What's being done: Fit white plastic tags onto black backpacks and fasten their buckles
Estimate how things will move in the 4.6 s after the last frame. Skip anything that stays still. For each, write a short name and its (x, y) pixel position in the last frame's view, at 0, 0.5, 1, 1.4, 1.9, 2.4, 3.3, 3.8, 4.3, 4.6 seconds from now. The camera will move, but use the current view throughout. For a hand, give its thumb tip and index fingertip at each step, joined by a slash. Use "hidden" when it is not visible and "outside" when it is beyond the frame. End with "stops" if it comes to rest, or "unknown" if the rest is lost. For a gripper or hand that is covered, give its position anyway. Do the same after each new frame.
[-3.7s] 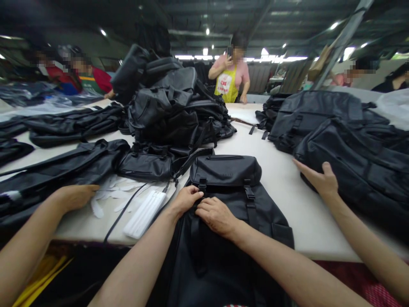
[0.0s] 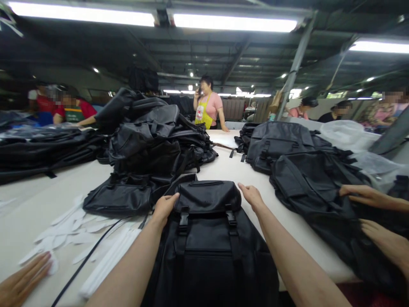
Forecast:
black backpack with buckled flap: (211, 252) (208, 244) (210, 247) (212, 253) (228, 167) (208, 245) (205, 241) (207, 246) (206, 241) (199, 229)
left hand: (179, 194)/(174, 195) (176, 190)/(175, 187) (174, 204)/(171, 208) (179, 227)/(181, 215) (139, 125)/(131, 104) (159, 256)/(163, 261) (155, 230)/(154, 223) (154, 207)/(158, 207) (155, 202)/(158, 199) (156, 200)/(162, 197)
right hand: (238, 184)/(238, 191) (233, 184)/(228, 187) (236, 199)/(231, 206) (236, 203)/(236, 204) (324, 94)/(332, 73) (268, 274)/(259, 267) (256, 213)/(256, 206) unknown

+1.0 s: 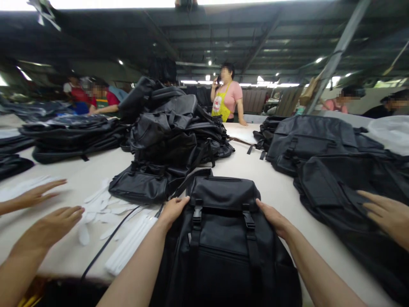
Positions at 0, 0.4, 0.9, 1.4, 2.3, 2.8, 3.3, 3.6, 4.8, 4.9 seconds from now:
black backpack with buckled flap: (224, 247) (228, 255) (299, 192) (224, 245) (220, 241) (222, 247) (221, 241) (215, 229) (210, 230) (211, 231)
left hand: (189, 198)/(186, 201) (194, 224)/(196, 210) (163, 112)/(154, 84) (174, 251)/(178, 257) (171, 222)/(170, 215) (170, 199)/(174, 200) (171, 195)/(174, 192) (172, 193)/(178, 190) (172, 193)/(176, 187) (172, 193)/(176, 187)
right hand: (256, 201)/(249, 208) (257, 207)/(256, 208) outside (293, 293)/(282, 282) (281, 221)/(280, 213) unknown

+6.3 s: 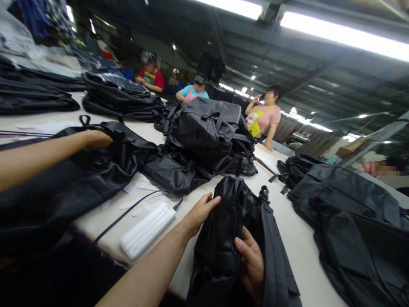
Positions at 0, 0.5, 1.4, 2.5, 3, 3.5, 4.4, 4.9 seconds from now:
black backpack with buckled flap: (236, 252) (238, 256) (241, 287) (250, 285) (232, 276) outside outside outside
left hand: (218, 197)/(218, 194) (210, 205)/(208, 213) unknown
right hand: (235, 239)/(233, 229) (238, 238)/(242, 237) (259, 241)/(244, 245) (249, 218)/(246, 212) (275, 229)/(279, 226) (375, 283)/(377, 278) (349, 268)/(356, 256) outside

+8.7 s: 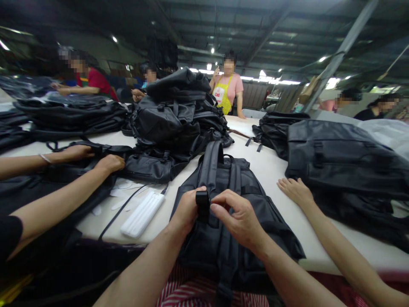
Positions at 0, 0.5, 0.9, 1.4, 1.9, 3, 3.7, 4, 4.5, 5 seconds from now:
right hand: (216, 205)/(212, 205) (214, 189)/(206, 188) (216, 175)/(211, 179) (217, 175)/(213, 178) (239, 159)/(229, 157) (230, 169)/(221, 164) (232, 171)/(223, 164) (219, 184)/(212, 180) (226, 179)/(223, 176) (216, 199)/(214, 190)

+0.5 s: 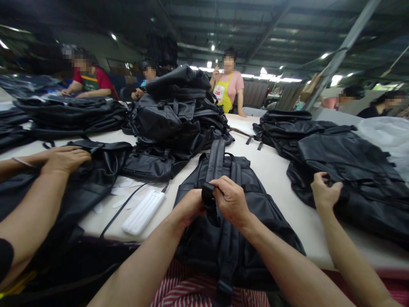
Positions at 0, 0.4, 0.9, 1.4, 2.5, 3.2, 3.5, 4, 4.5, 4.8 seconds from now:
left hand: (212, 196)/(210, 202) (209, 179)/(212, 184) (205, 179)/(215, 184) (219, 170)/(226, 171) (225, 170)/(226, 172) (220, 181)/(221, 187) (217, 192)/(215, 197) (213, 198)/(212, 203) stops
right hand: (214, 187)/(205, 186) (216, 174)/(211, 177) (217, 173)/(212, 176) (238, 157)/(228, 155) (229, 167)/(220, 163) (232, 169)/(223, 162) (218, 182)/(211, 178) (225, 178)/(222, 175) (215, 197)/(214, 188) (209, 193)/(208, 197)

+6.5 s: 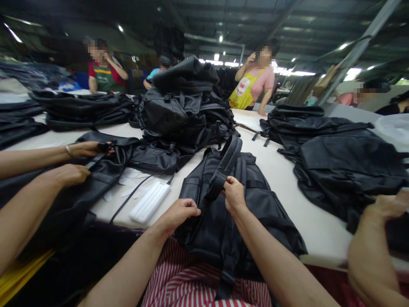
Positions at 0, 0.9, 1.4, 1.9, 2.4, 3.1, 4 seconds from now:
black backpack with buckled flap: (236, 217) (235, 216) (235, 216) (234, 214) (233, 214) (230, 211) (248, 219)
left hand: (200, 211)/(195, 213) (192, 213)/(187, 214) (208, 209)/(207, 197) (208, 207)/(206, 201) (207, 205)/(206, 202) (206, 207)/(207, 199) (260, 207)/(256, 190)
right hand: (219, 180)/(221, 179) (221, 181)/(222, 180) (219, 180)/(219, 178) (216, 172)/(211, 167) (242, 139)/(242, 132) (255, 219)/(247, 216) (267, 183)/(259, 169)

